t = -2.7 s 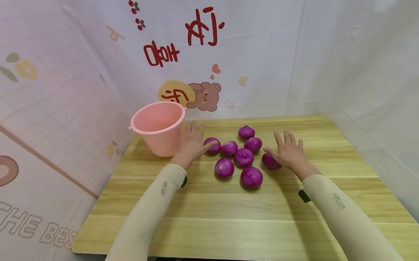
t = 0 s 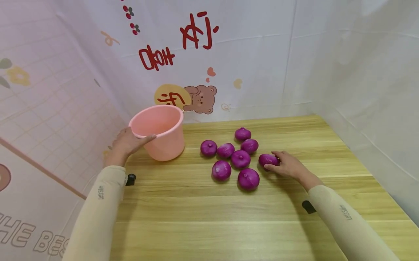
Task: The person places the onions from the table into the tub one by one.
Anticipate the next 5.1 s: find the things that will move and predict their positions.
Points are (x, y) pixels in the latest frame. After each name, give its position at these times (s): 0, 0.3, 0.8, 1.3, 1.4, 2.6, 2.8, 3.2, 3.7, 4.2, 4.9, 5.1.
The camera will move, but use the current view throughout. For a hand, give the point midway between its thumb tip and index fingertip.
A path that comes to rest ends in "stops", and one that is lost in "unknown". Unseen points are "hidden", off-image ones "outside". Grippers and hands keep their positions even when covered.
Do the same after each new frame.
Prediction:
pink plastic tub: (159, 133) (163, 132) (170, 134) stops
purple onion: (268, 161) (268, 161) (255, 141) (220, 125) (215, 122) (177, 132) (165, 134) hidden hidden hidden hidden hidden
left hand: (143, 130) (147, 131) (153, 132) stops
right hand: (270, 159) (268, 160) (254, 141) (221, 124) (215, 121) (182, 116) (189, 115) (208, 114) (234, 135) (248, 171) (249, 180) (249, 177)

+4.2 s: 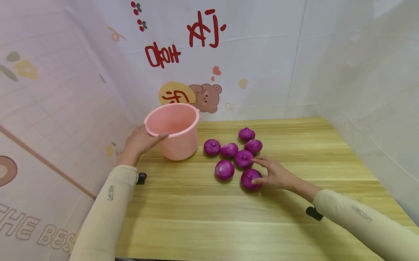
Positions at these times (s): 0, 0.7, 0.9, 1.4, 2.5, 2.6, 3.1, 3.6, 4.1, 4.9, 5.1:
purple onion: (251, 180) (251, 181) (251, 179) (241, 159) (208, 114) (206, 113) (188, 113) (179, 122) (174, 133) hidden hidden
right hand: (253, 172) (253, 180) (253, 178) (244, 158) (209, 112) (206, 111) (187, 110) (177, 114) (193, 111) (230, 112) (242, 116)

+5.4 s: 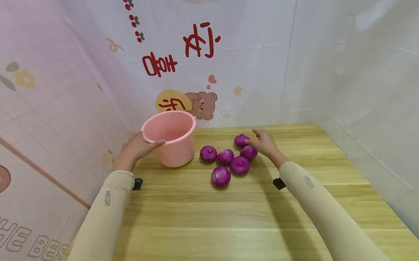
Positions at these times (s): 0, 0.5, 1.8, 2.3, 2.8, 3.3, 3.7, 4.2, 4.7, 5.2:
purple onion: (249, 153) (249, 153) (237, 136) (202, 123) (183, 124) (175, 138) stops
right hand: (250, 135) (250, 149) (239, 133) (201, 121) (182, 120) (199, 122) (224, 131) (241, 153) (240, 164) (241, 161)

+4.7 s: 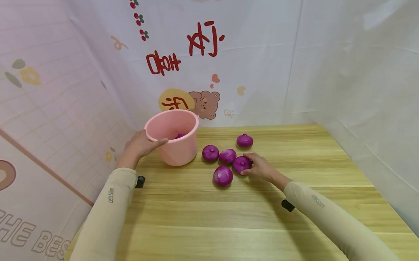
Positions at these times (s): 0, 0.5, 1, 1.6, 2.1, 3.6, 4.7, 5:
purple onion: (242, 165) (242, 162) (225, 137) (190, 120) (179, 128) (179, 135) stops
purple onion: (227, 157) (227, 157) (227, 157) (227, 157) (227, 157) (226, 155) (213, 123) (192, 118)
right hand: (243, 164) (244, 161) (226, 136) (189, 119) (180, 124) (228, 151) (214, 120) (193, 116)

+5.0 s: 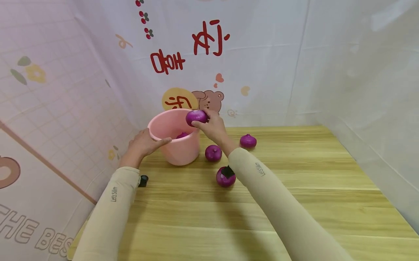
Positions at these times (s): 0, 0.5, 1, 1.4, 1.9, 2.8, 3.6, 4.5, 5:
purple onion: (196, 118) (179, 135) stops
purple onion: (226, 177) (226, 177) (226, 177) (226, 177) (225, 177) (214, 147) (188, 122) (164, 136) (164, 136)
right hand: (197, 115) (181, 125) (196, 126) (213, 141) (224, 174) (215, 144) (187, 119) (208, 130) (212, 147)

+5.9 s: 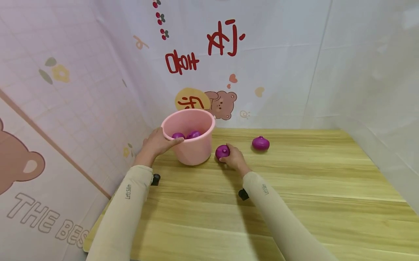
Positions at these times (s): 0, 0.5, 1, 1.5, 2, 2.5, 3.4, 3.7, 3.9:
purple onion: (223, 152) (231, 137) (209, 115) (193, 134) stops
purple onion: (261, 144) (261, 144) (261, 144) (261, 144) (261, 144) (260, 142) (224, 113) (202, 117) (202, 127)
right hand: (224, 151) (231, 136) (210, 112) (226, 117) (262, 133) (262, 142) (225, 111) (203, 114) (203, 117)

